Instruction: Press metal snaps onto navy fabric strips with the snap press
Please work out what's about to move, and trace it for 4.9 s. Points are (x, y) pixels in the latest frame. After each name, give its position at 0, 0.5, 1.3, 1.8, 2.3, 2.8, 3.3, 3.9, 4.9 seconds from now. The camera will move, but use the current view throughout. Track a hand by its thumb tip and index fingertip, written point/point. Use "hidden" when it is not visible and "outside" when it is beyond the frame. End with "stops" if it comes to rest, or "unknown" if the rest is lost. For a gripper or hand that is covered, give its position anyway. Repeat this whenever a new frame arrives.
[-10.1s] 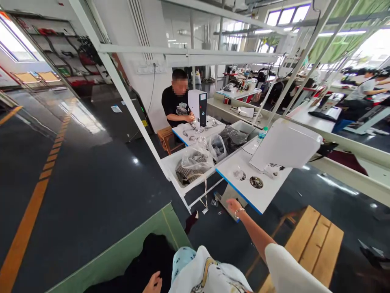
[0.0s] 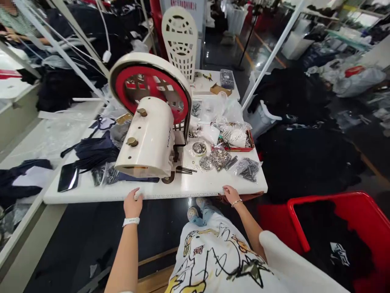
navy fabric strip: (135, 177) (132, 175) (127, 173) (114, 202) (112, 192) (108, 204) (106, 202) (98, 208) (106, 206)
right hand: (222, 188)/(222, 189) (220, 168)/(220, 166) (163, 202)/(162, 199) (98, 226)/(116, 191) (104, 213)/(110, 195) (120, 211)/(122, 219) (108, 213)/(118, 222) (98, 221)/(111, 229) (95, 217)/(99, 216)

